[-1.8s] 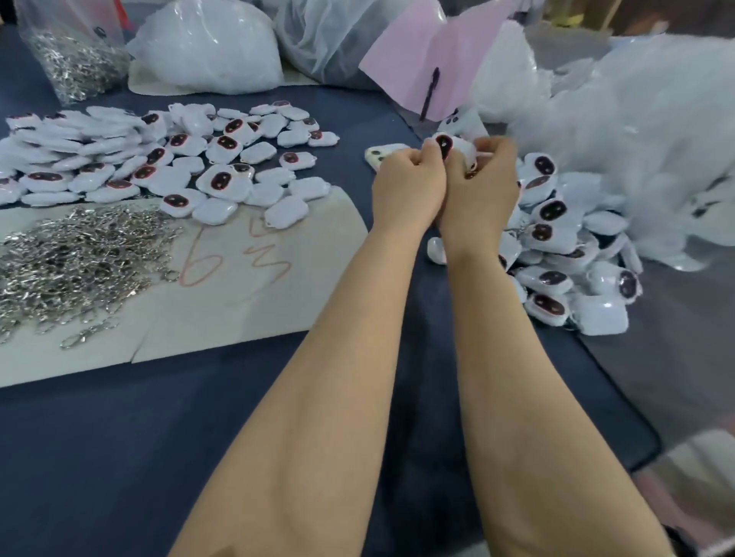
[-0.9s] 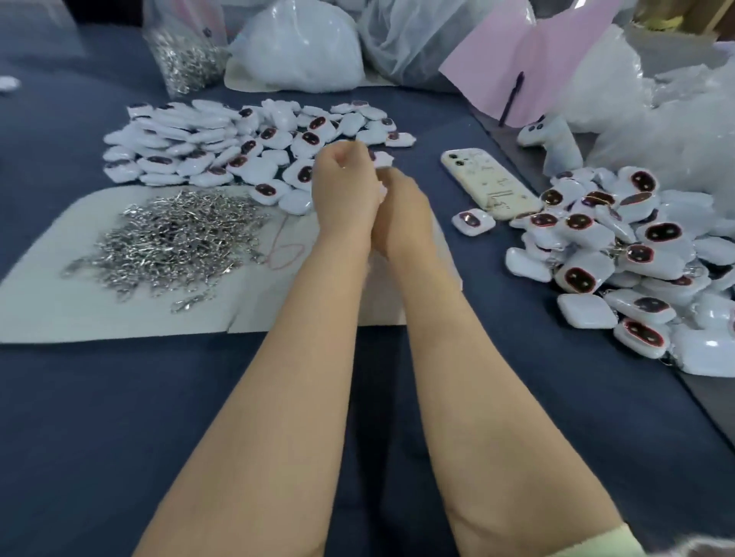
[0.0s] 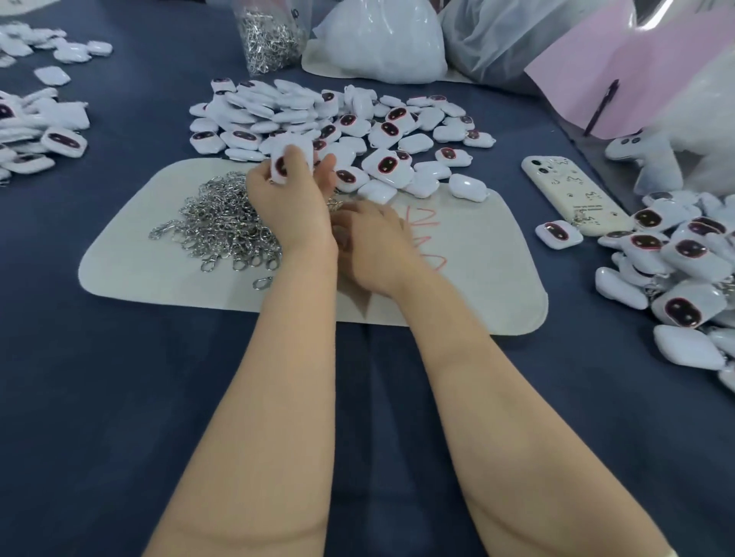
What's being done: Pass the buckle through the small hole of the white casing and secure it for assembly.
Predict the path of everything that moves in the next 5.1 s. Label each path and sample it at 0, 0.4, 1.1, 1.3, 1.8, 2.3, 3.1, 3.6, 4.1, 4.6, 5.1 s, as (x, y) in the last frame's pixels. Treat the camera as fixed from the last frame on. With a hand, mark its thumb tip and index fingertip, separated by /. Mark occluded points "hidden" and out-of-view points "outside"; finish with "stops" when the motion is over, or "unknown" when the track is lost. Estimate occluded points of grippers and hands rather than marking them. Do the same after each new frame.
white casing with dark oval face: (292, 161) (328, 166) (375, 192) (375, 192) (357, 173) stops
silver metal buckle: hidden (365, 208) (411, 192) (408, 188) (399, 189) (397, 186) stops
left hand: (295, 152)/(287, 153) (331, 166)/(316, 160) (402, 183)/(405, 181) (397, 188)/(404, 187) (385, 180)/(387, 183) (385, 179)/(389, 183) (385, 178)/(385, 181) (386, 178)/(388, 181) (382, 183)/(387, 184) stops
right hand: (342, 239)/(328, 220) (373, 210)/(367, 205) (414, 186)/(413, 171) (415, 191)/(410, 174) (402, 195)/(403, 183) (399, 191)/(399, 183) (399, 188)/(394, 181) (400, 179)/(398, 177) (398, 185)/(400, 183) stops

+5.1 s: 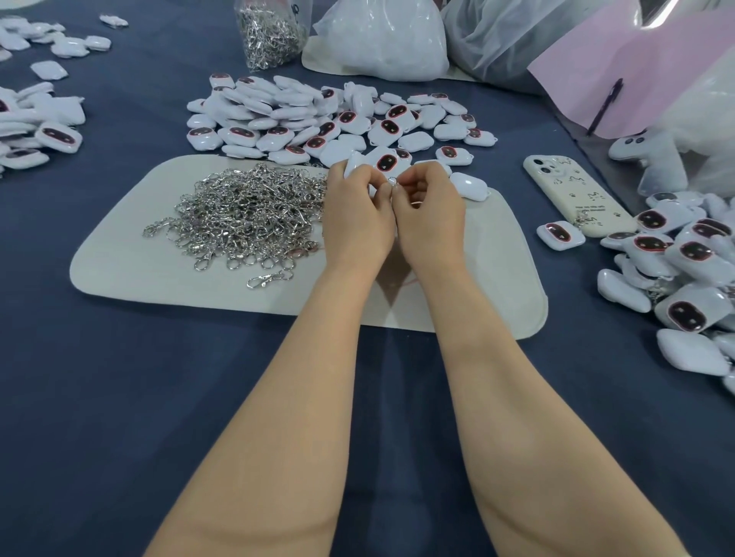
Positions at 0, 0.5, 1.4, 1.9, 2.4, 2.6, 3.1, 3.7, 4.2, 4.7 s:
white casing with dark oval face: (359, 169) (359, 171) (362, 189) (375, 182) (381, 191) (381, 192) (381, 192) (381, 189) (383, 174) (386, 170)
silver metal buckle: (393, 183) (390, 184) (388, 190) (405, 204) (404, 208) (403, 210) (404, 213) (402, 207) (406, 174) (413, 182)
left hand: (379, 182)/(384, 184) (378, 185)/(382, 187) (376, 188)/(378, 191) (385, 178)/(387, 149) (388, 191)/(376, 175) (389, 190)/(376, 175) (386, 191)/(375, 175) (387, 191)/(374, 173) (375, 175)/(376, 156) (381, 170)/(390, 166)
right hand: (399, 188)/(399, 179) (396, 191)/(396, 183) (395, 194)/(393, 191) (415, 186)/(417, 184) (413, 190)/(412, 187) (412, 191)/(411, 185) (411, 194)/(410, 188) (410, 200)/(401, 194) (409, 184)/(406, 174) (421, 185)/(412, 171)

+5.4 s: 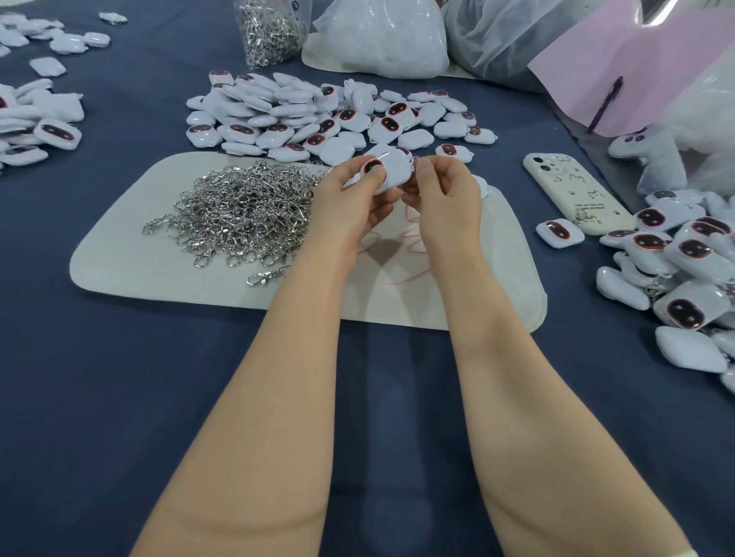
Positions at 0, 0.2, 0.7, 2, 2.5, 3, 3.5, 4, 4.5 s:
white casing with dark oval face: (386, 169) (382, 168) (386, 163) (369, 162) (369, 160) (385, 150) (374, 163) (381, 154) (366, 159)
silver metal buckle: (413, 167) (411, 172) (400, 188) (391, 182) (394, 180) (401, 180) (397, 164) (397, 180) (390, 169)
left hand: (382, 167)/(379, 158) (374, 170)/(373, 149) (373, 162)/(373, 153) (356, 161)/(364, 162) (355, 159)/(358, 154) (370, 151)/(376, 144) (360, 169)/(370, 172) (368, 151)/(372, 137) (350, 159)/(362, 167)
right hand: (423, 164)/(416, 165) (423, 165)/(416, 171) (406, 179)/(399, 195) (394, 182)/(393, 181) (402, 177)/(395, 182) (405, 176)/(399, 181) (402, 168)/(398, 164) (399, 173)/(396, 193) (389, 177)/(391, 169)

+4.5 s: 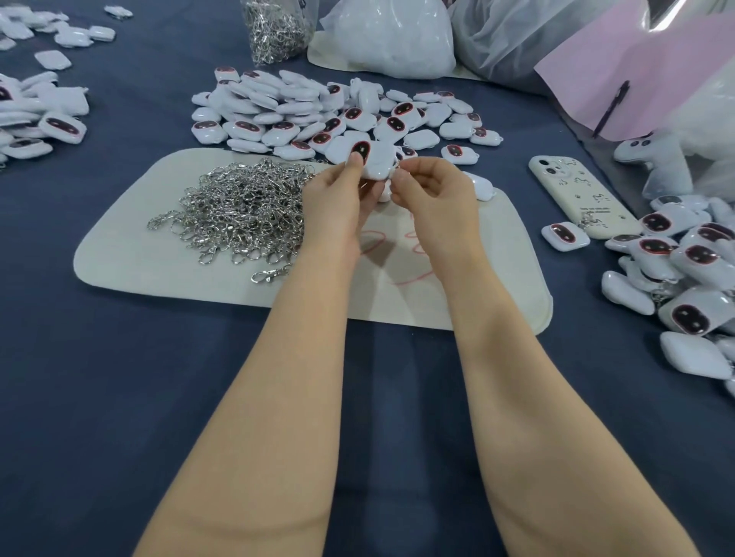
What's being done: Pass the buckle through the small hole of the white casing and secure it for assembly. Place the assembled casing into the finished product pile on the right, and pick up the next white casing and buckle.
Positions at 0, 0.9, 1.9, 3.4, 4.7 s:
white casing with dark oval face: (372, 158) (386, 150) (699, 187) (592, 258) (592, 258)
silver metal buckle: (396, 169) (402, 188) hidden (580, 281) (580, 281)
white casing with dark oval face: hidden hidden (417, 163) hidden (344, 164)
left hand: (357, 158)/(368, 166) (374, 145)/(376, 137) (696, 192)/(684, 189) (295, 110)/(303, 104) (341, 157)/(348, 148)
right hand: (396, 177)/(398, 169) (412, 163)/(406, 181) (722, 194)/(729, 192) (340, 166)/(332, 159) (361, 229)/(360, 209)

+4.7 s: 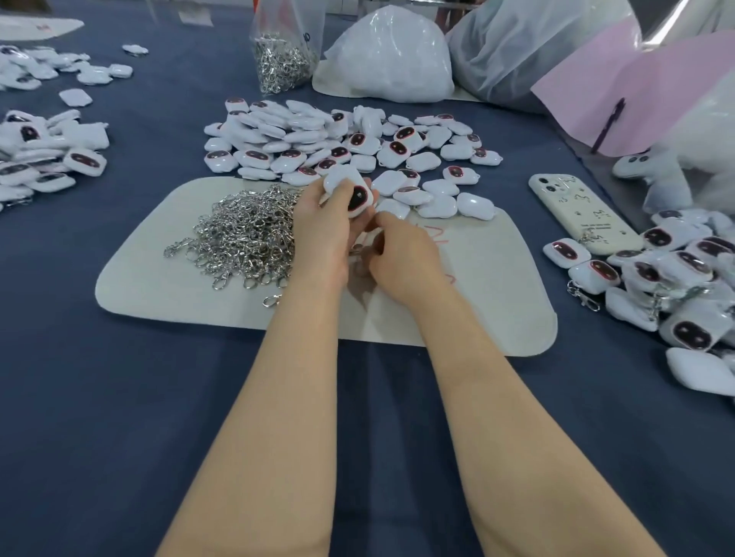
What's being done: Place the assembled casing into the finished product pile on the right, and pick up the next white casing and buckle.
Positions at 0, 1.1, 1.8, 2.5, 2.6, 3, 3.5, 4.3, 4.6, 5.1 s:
white casing with dark oval face: (349, 191) (375, 206) (369, 207) (379, 210) stops
silver metal buckle: (363, 243) (409, 205) (396, 208) (404, 204) stops
left hand: (346, 184)/(352, 175) (401, 209)/(408, 206) (386, 205)/(392, 207) (396, 203)/(401, 206) (395, 205)/(402, 200) (393, 201)/(396, 203) stops
right hand: (367, 251)/(365, 232) (411, 208)/(417, 197) (403, 211)/(401, 207) (416, 206)/(407, 203) (415, 208)/(406, 203) (410, 208)/(405, 204) (413, 208)/(407, 206) (408, 211)/(410, 204) stops

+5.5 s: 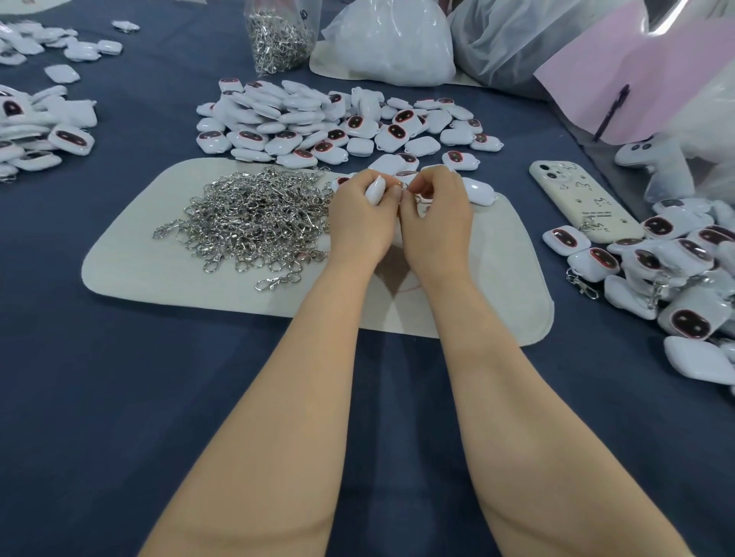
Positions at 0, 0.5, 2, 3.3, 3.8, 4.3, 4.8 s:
white casing with dark oval face: (376, 189) (377, 190) (389, 196) (386, 196) (385, 198) (383, 185) (380, 191)
left hand: (393, 190)/(400, 187) (392, 190)/(401, 191) (401, 194)/(401, 187) (380, 192)/(388, 193) (379, 193)/(382, 190) (386, 175)/(385, 171) (381, 183)/(381, 185)

